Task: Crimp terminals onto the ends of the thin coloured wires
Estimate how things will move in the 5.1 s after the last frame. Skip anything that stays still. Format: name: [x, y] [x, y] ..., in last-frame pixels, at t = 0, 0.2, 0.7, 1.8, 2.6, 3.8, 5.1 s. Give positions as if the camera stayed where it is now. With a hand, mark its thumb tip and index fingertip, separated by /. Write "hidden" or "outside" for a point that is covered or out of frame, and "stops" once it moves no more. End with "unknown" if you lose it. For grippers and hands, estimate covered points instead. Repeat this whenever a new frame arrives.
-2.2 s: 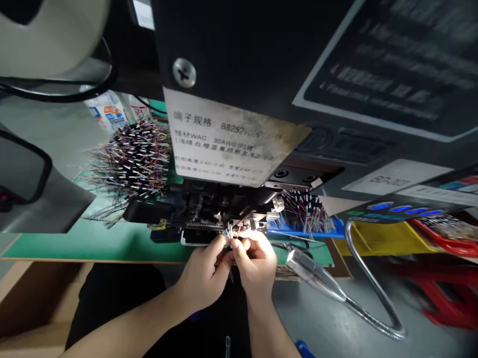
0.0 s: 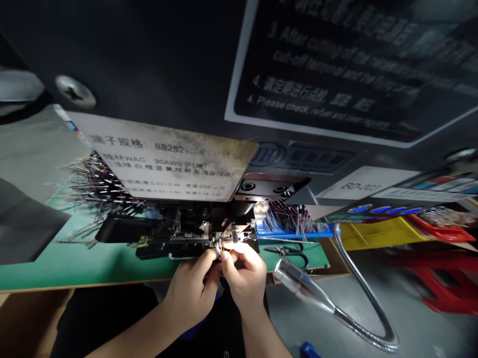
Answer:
left hand: [216, 265]/[223, 264] [215, 265]/[223, 264] [216, 266]/[224, 268] [216, 266]/[223, 269] [217, 269]/[221, 276] [214, 264]/[219, 268] [215, 266]/[219, 272]

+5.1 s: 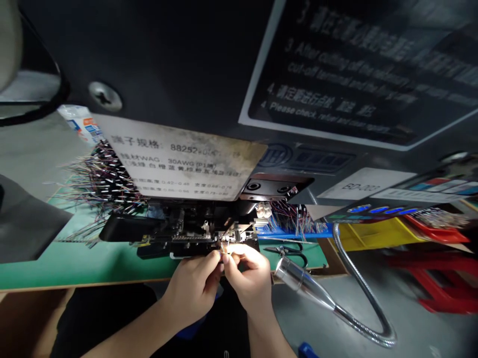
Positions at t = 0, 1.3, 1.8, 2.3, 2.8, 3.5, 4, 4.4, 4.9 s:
left hand: [216, 265]/[221, 271] [217, 266]/[223, 271] [218, 269]/[227, 270] [218, 265]/[229, 260] [217, 262]/[226, 261] [215, 264]/[223, 267] [215, 262]/[223, 264] [215, 264]/[222, 270] [215, 263]/[222, 265]
right hand: [226, 252]/[222, 253] [227, 252]/[226, 254] [229, 252]/[230, 263] [229, 253]/[224, 248] [226, 250]/[225, 248] [225, 253]/[221, 246] [225, 251]/[225, 247] [226, 253]/[221, 248] [224, 253]/[220, 245]

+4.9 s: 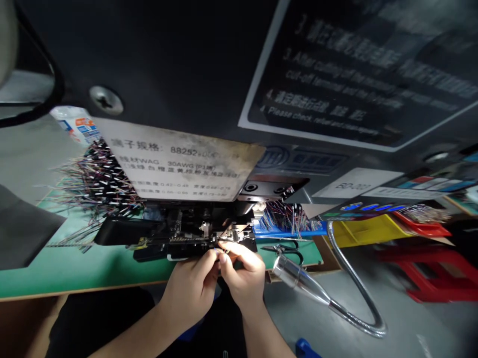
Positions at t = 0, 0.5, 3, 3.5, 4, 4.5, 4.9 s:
small bunch of wire harnesses: hidden hidden hidden [110, 214] [81, 283] [94, 269] [81, 249]
left hand: [213, 263]/[221, 266] [215, 264]/[224, 266] [69, 315]/[83, 292] [116, 227]/[112, 219] [46, 326]/[47, 340] [79, 304]/[68, 325] [43, 282]/[51, 286]

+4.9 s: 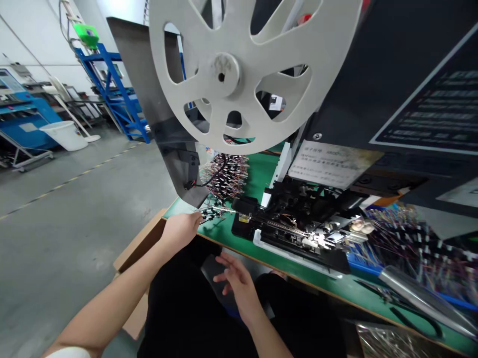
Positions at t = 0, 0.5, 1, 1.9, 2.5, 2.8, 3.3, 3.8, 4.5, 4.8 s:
black-sleeved multicolour wire harness: [202, 215] [229, 267] [249, 288] [261, 285] [281, 281] [287, 279] [308, 282] [316, 258] [312, 254] [311, 257]
left hand: [200, 221]/[200, 225] [219, 276]/[221, 279] [253, 285]/[254, 288] [250, 284]/[267, 276] [288, 283]/[283, 289] [289, 280]/[289, 286] [306, 286]/[309, 294] [318, 267]/[318, 265] [307, 264]/[316, 260] [307, 262]/[316, 260]
right hand: [225, 266]/[222, 254] [239, 262]/[233, 258] [245, 290]/[245, 297] [263, 281]/[264, 288] [282, 273]/[286, 281] [295, 274]/[296, 283] [312, 267]/[313, 279] [321, 250]/[319, 258] [318, 252]/[318, 248] [315, 251]/[311, 241]

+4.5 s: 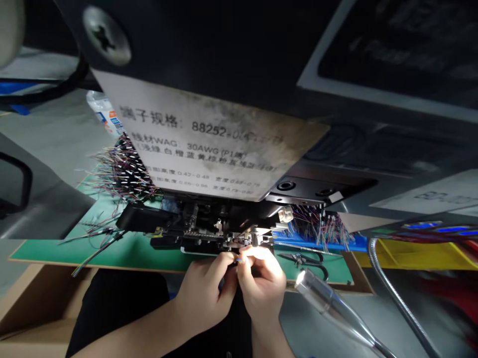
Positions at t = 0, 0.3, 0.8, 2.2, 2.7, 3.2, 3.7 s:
right hand: [241, 255]/[240, 253] [238, 258]/[232, 248] [235, 257]/[227, 248] [242, 254]/[240, 253] [240, 253]/[237, 248] stops

